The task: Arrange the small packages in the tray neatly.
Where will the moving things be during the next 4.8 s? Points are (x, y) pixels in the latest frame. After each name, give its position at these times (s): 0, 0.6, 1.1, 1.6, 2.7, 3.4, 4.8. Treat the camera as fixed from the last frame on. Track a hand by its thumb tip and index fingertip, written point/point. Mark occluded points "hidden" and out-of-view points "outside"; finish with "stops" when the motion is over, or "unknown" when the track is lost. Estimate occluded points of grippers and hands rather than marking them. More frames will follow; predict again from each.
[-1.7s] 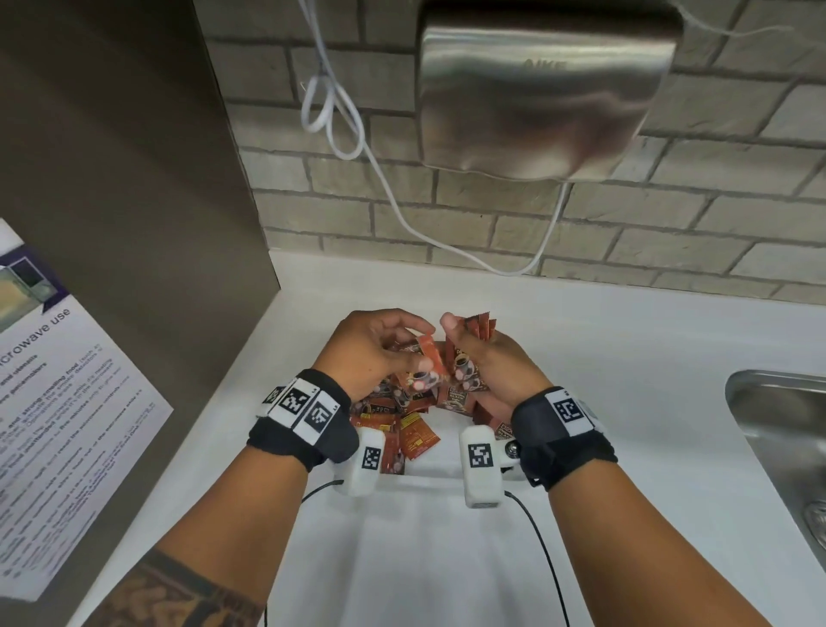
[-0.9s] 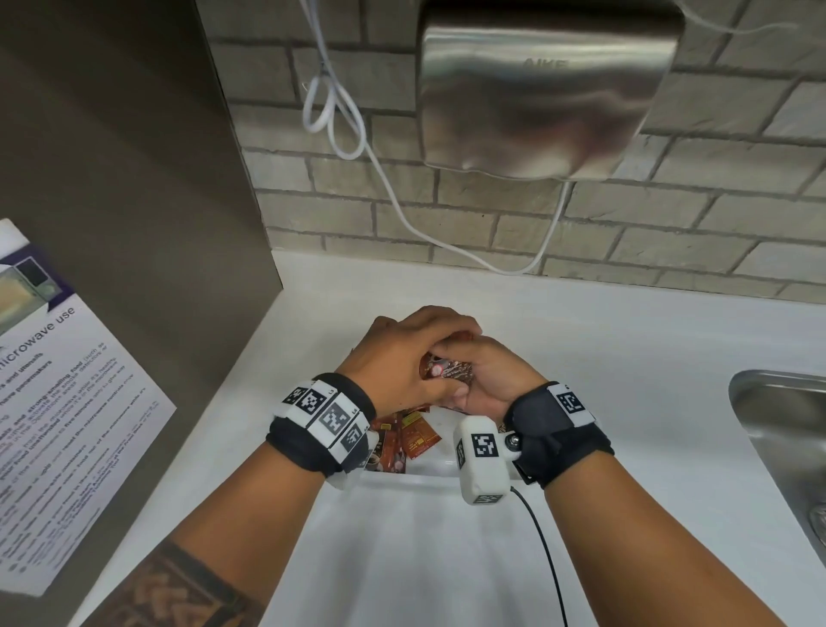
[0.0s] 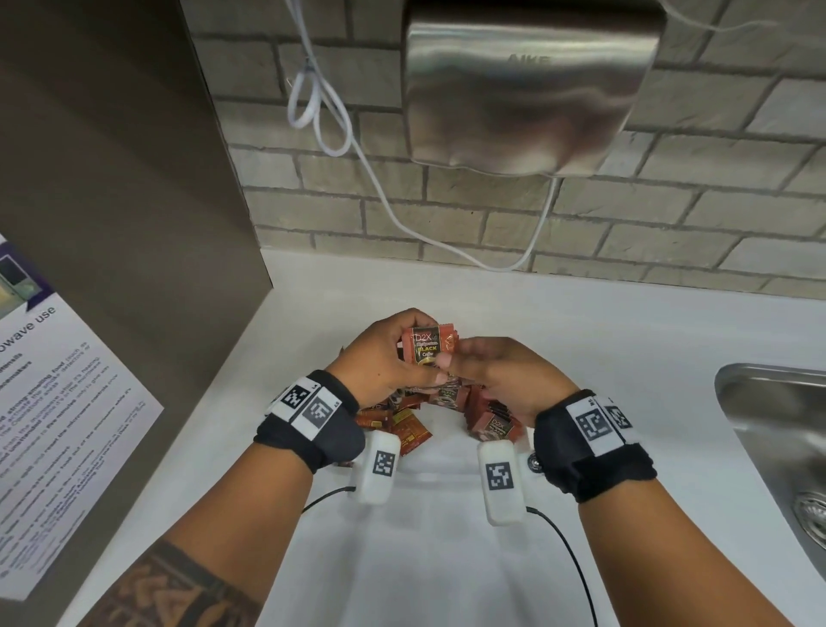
first bunch of red coffee sachets: (427, 345) (424, 375) (403, 433) (424, 446) (412, 430) (416, 411) (423, 440)
red coffee sachet: hidden (437, 348) (450, 383) (446, 390) (450, 396) hidden hidden
red coffee sachet: hidden hidden hidden hidden hidden (433, 382) (452, 394)
left hand: (448, 380)/(439, 341) (451, 367)/(438, 356) (414, 442)/(417, 414) (445, 444)/(446, 416) (442, 428)/(443, 416) (436, 410)/(442, 379) (438, 447)/(451, 411)
right hand: (436, 354)/(434, 356) (448, 334)/(452, 333) (466, 362)/(462, 367) (462, 386)/(455, 392) (463, 373)/(458, 378) (448, 375)/(449, 366) (465, 392)/(458, 390)

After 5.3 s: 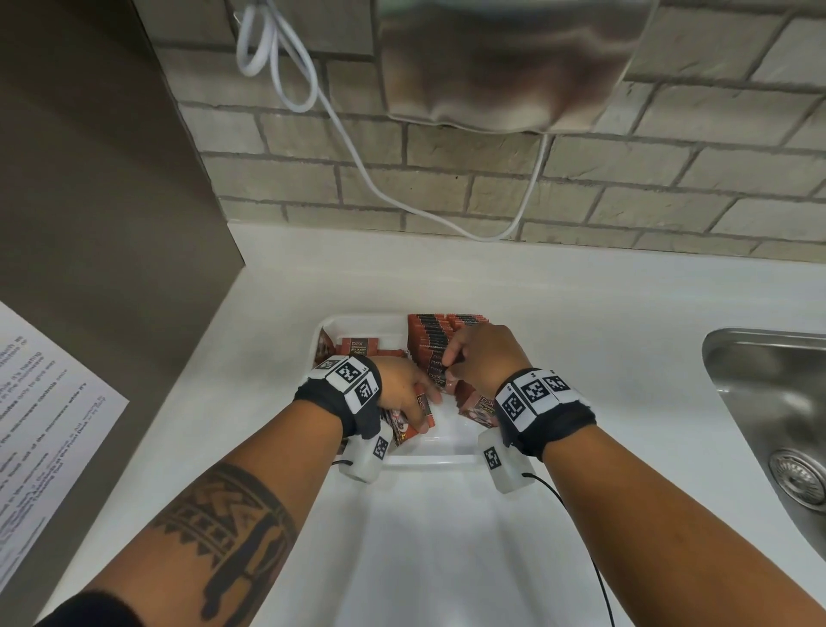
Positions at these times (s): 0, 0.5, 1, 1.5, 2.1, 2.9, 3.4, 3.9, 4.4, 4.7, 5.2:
first bunch of red coffee sachets: (410, 421) (413, 423) (413, 421) (413, 422) (409, 395) (391, 413) (412, 429) (412, 429) (419, 401) (396, 396) hidden
red coffee sachet: hidden hidden hidden hidden (427, 361) (440, 375) (445, 384) (445, 383) hidden hidden hidden
red coffee sachet: hidden hidden hidden hidden hidden hidden hidden hidden (434, 376) (433, 363) (445, 391)
left hand: (426, 428)/(439, 399) (429, 427)/(440, 398) (432, 427)/(442, 396) (432, 428)/(443, 397) (449, 387)/(442, 362) (402, 427)/(412, 395) (428, 433)/(439, 401) (429, 432)/(443, 406) (447, 397)/(435, 371) (434, 396)/(432, 366) (426, 427)/(446, 404)
right hand: (449, 374)/(445, 367) (453, 366)/(446, 363) (452, 369)/(447, 366) (452, 364)/(445, 361) (439, 363)/(443, 363) (455, 356)/(448, 363) (452, 369)/(453, 375) (454, 363)/(447, 372) (435, 365)/(442, 367) (452, 344)/(450, 350) (448, 372)/(451, 378)

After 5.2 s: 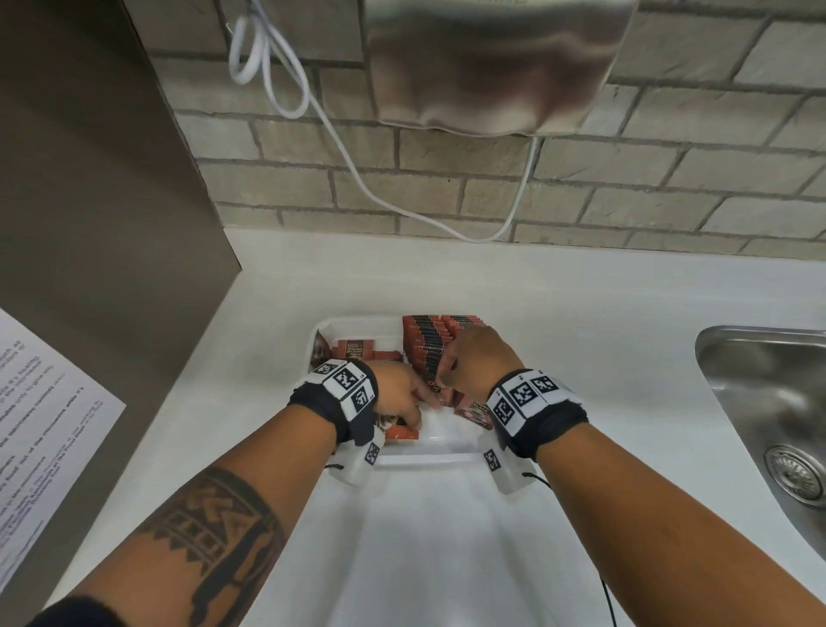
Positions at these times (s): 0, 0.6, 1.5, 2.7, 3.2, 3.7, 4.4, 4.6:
red coffee sachet: hidden hidden (432, 350) (442, 391) (442, 390) hidden hidden hidden
left hand: (421, 427)/(441, 404) (423, 425)/(442, 403) (426, 376)/(424, 346) (438, 417)/(434, 408) (437, 418)/(436, 414) (345, 360)/(356, 357) (342, 403)/(359, 384) (350, 398)/(347, 392)
right hand: (442, 372)/(446, 377) (445, 370)/(442, 370) (449, 332)/(445, 335) (443, 372)/(440, 380) (449, 361)/(446, 365) (400, 419)/(408, 434) (394, 417)/(390, 401) (386, 413)/(388, 394)

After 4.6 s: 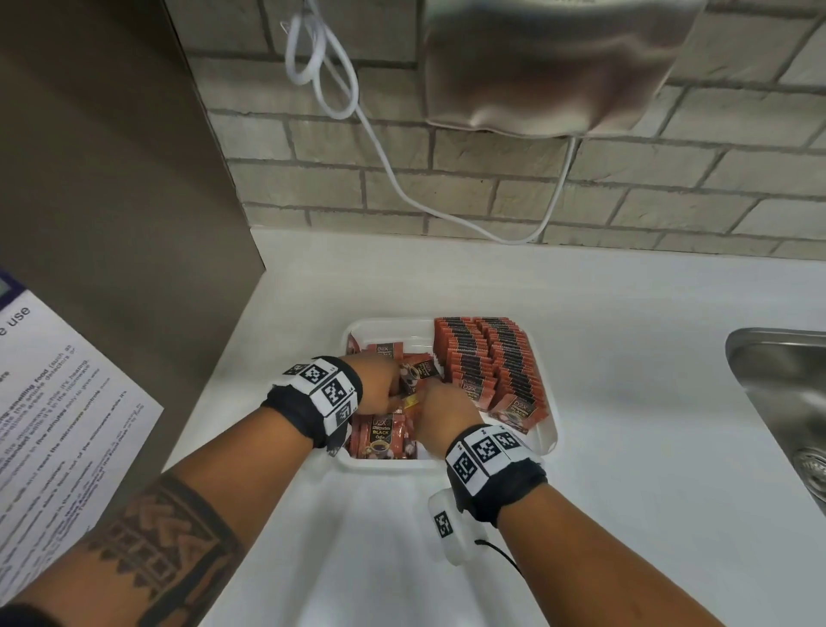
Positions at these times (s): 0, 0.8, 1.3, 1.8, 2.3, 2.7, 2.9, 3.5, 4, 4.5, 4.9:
second bunch of red coffee sachets: (416, 372) (418, 371) (409, 370) (378, 357) (395, 373) (392, 374) (391, 375) (390, 368) (366, 329) (385, 336) (399, 324)
left hand: (387, 402)/(381, 396) (411, 372)/(406, 348) (392, 368)/(398, 354) (366, 335)/(364, 338) (379, 359)/(378, 352) (383, 364)/(381, 347) (387, 371)/(381, 358) (388, 375)/(387, 351) (376, 330)/(367, 320) (392, 330)/(406, 310) (407, 327)/(414, 309)
right hand: (424, 417)/(423, 398) (412, 419)/(416, 405) (413, 418)/(408, 401) (407, 416)/(408, 397) (404, 419)/(402, 399) (400, 422)/(399, 399) (398, 422)/(399, 405) (390, 429)/(386, 401) (404, 405)/(405, 386) (385, 340)/(411, 319) (463, 323)/(464, 319)

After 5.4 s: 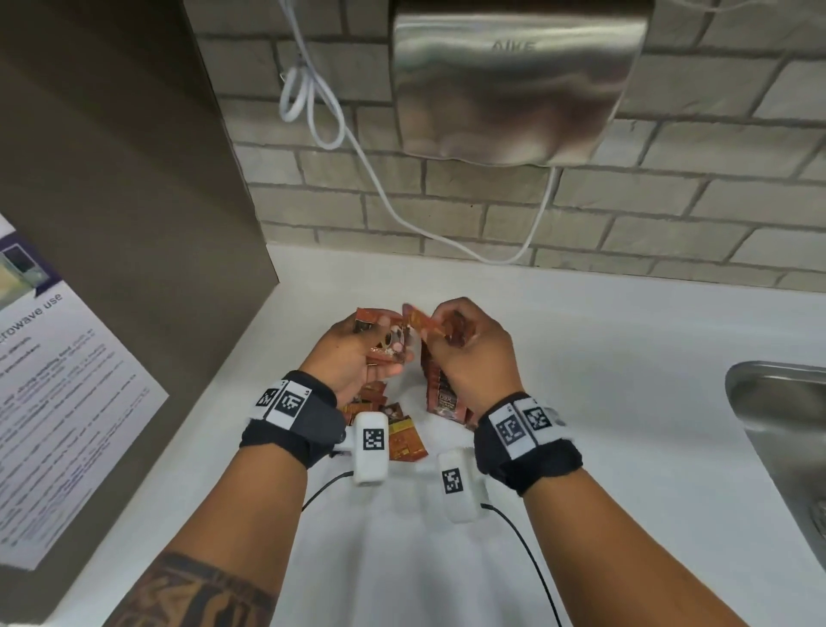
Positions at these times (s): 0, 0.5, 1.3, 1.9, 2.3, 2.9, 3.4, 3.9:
second bunch of red coffee sachets: (383, 335) (365, 336) (382, 360) (410, 329) (428, 347) (411, 349) (406, 333) (401, 368)
red coffee sachet: (328, 369) (328, 369) (328, 369) (328, 369) (338, 375) (357, 311) hidden hidden
left hand: (390, 315)/(403, 319) (383, 333)/(383, 318) (377, 370)/(367, 351) (375, 330)/(372, 296) (343, 367)/(325, 332) (348, 325)/(345, 302) (397, 374)/(371, 307) (398, 386)/(429, 335)
right hand: (428, 334)/(433, 326) (370, 363)/(410, 313) (380, 371)/(380, 360) (395, 323)/(393, 318) (398, 348)/(401, 333) (385, 327)/(384, 338) (388, 325)/(381, 326) (378, 354)/(368, 346)

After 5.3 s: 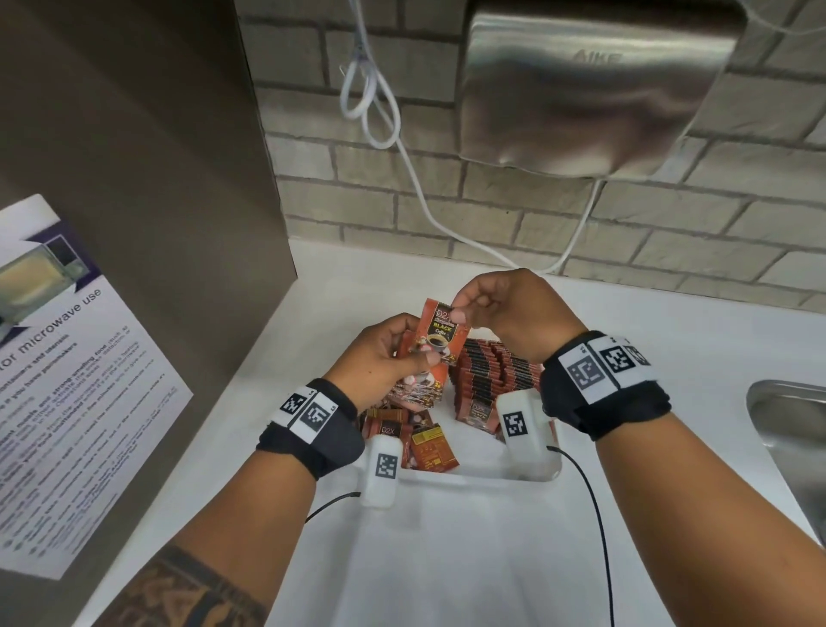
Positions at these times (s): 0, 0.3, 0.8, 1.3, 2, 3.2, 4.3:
second bunch of red coffee sachets: (419, 374) (407, 374) (409, 398) (419, 387) (403, 378) (421, 391) (404, 374)
red coffee sachet: (441, 332) (435, 324) (430, 351) (428, 348) hidden hidden hidden
left hand: (437, 357)/(436, 337) (423, 352)/(418, 334) (431, 393)/(429, 377) (439, 384)/(427, 384) (433, 355)/(428, 336) (440, 377)/(434, 363) (428, 360)/(424, 333)
right hand: (452, 314)/(454, 314) (453, 309)/(451, 309) (448, 335)/(447, 342) (447, 333)/(441, 335) (435, 329)/(440, 332) (440, 339)/(436, 339) (439, 322)/(444, 326)

